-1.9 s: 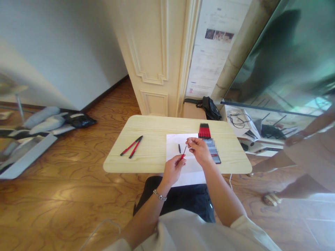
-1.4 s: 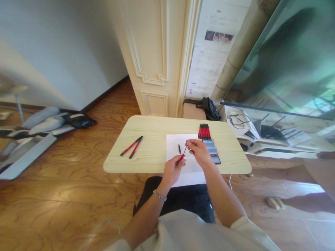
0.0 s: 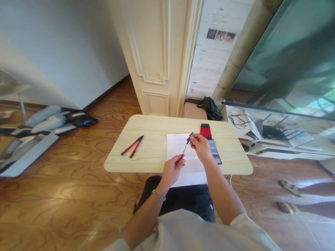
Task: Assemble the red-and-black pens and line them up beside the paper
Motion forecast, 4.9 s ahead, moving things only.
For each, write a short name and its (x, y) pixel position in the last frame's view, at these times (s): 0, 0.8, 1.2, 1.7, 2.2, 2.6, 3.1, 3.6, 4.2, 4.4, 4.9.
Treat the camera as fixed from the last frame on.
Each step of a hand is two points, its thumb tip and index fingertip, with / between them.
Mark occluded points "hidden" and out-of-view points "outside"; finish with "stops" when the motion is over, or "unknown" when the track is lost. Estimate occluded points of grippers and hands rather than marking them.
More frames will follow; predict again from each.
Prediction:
black pen grip tip: (190, 137) (185, 147) (186, 148) (186, 148) (186, 150) (185, 148) (186, 149) (187, 151) (187, 153) stops
right hand: (191, 137)/(190, 137) (186, 145)/(185, 146) (187, 147)/(185, 147) (188, 148)/(185, 148) (188, 149)/(185, 151) (186, 150)/(185, 149) (189, 148)/(185, 147) (189, 147)/(185, 147) (188, 149)/(186, 149) (189, 148)/(186, 148) (188, 149)/(189, 151)

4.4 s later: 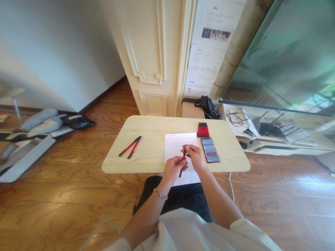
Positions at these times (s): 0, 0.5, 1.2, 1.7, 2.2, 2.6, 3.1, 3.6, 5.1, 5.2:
red-and-black pen (red barrel): (183, 162) (182, 162) (183, 162) (183, 160) (177, 151) (184, 149) (199, 148) (200, 146) (184, 135) (184, 135)
black pen grip tip: (185, 151) (184, 153) (185, 154) (186, 154) (170, 143) (174, 150) (193, 155) (194, 153) (177, 135) (177, 135)
left hand: (187, 161)/(187, 160) (187, 161)/(185, 161) (188, 161)/(187, 161) (187, 161)/(187, 161) (179, 150)/(179, 150) (184, 153)/(185, 149) (178, 157)/(177, 154) (174, 152)/(176, 150) (175, 146)/(175, 139) (175, 146)/(174, 139)
right hand: (186, 147)/(183, 148) (185, 148)/(186, 150) (185, 149)/(185, 150) (185, 148)/(183, 151) (187, 154)/(187, 151) (198, 146)/(195, 146) (208, 135)/(203, 140) (209, 132)/(203, 137) (179, 135)/(178, 136) (179, 135)/(178, 136)

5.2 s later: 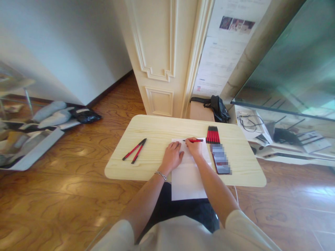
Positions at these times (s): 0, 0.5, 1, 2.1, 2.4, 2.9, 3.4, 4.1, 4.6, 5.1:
red-and-black pen (red barrel): (194, 141) (203, 141) (207, 154) (200, 168) (206, 167) (229, 138) (223, 136) stops
black pen grip tip: (186, 140) (196, 145) (200, 161) (193, 154) (201, 153) (228, 129) (221, 130) (219, 130) hidden hidden
left hand: (183, 152)/(183, 144) (183, 152)/(182, 144) (182, 150)/(182, 145) (199, 163)/(200, 162) (205, 161)/(207, 161) (192, 156)/(192, 153) (173, 156)/(172, 153) (172, 156)/(172, 154) (144, 155)/(144, 153) (138, 156)/(138, 156)
right hand: (188, 140)/(187, 141) (199, 137)/(196, 138) (218, 141)/(209, 151) (203, 173)/(202, 170) (206, 171)/(205, 168) (225, 141)/(225, 141) (223, 138)/(223, 137) (220, 137)/(220, 136) (223, 135)/(224, 135) (211, 153)/(209, 152)

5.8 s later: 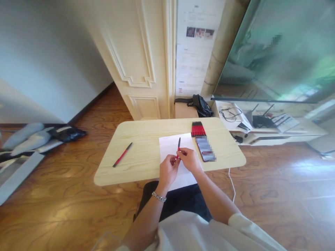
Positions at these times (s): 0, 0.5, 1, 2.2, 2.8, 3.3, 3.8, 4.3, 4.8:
red-and-black pen (red barrel): (178, 151) (180, 155) (180, 156) (179, 160) (177, 160) (178, 168) stops
black pen grip tip: (179, 142) (177, 146) (176, 148) (176, 148) (176, 154) (178, 156) (177, 153) stops
left hand: (180, 159)/(178, 158) (169, 161)/(168, 159) (164, 160)/(164, 159) (177, 157)/(181, 159) (178, 159)/(179, 165) (179, 160)/(182, 163) stops

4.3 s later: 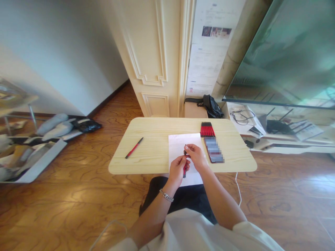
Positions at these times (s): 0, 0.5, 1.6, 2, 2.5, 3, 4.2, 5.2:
red-and-black pen (red barrel): (185, 166) (185, 166) (184, 167) (183, 169) (178, 171) (181, 169) (184, 171) (184, 168)
black pen grip tip: (185, 151) (185, 150) (185, 151) (186, 142) (181, 147) stops
left hand: (186, 157)/(189, 159) (186, 157)/(189, 159) (186, 157)/(187, 156) (184, 159)/(186, 157) (178, 160)/(180, 157) (182, 158)/(184, 157) (186, 161)/(188, 159) (186, 158)/(184, 154)
right hand: (187, 147)/(185, 148) (187, 146)/(184, 149) (185, 148)/(183, 147) (187, 139)/(186, 138) (180, 148)/(181, 149) (182, 149)/(181, 152) (190, 145)/(188, 148) (187, 154)/(183, 157)

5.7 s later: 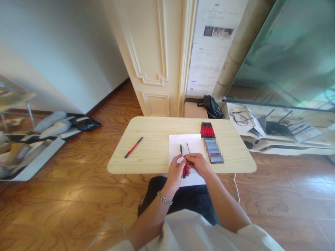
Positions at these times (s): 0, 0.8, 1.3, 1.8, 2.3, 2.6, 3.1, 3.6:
red-and-black pen (red barrel): (185, 168) (185, 170) (186, 168) (189, 165) (196, 149) stops
left hand: (186, 159)/(184, 155) (186, 160)/(186, 159) (186, 159)/(186, 159) (188, 158)/(188, 156) (186, 160)/(185, 158) (183, 159)/(182, 158) (171, 158)/(170, 156) (172, 159)/(172, 157)
right hand: (187, 157)/(183, 159) (192, 148)/(190, 148) (193, 152)/(191, 153) (189, 162)/(188, 159) (196, 148)/(196, 150) (197, 146)/(197, 146) (202, 156)/(199, 155) (196, 147)/(197, 148)

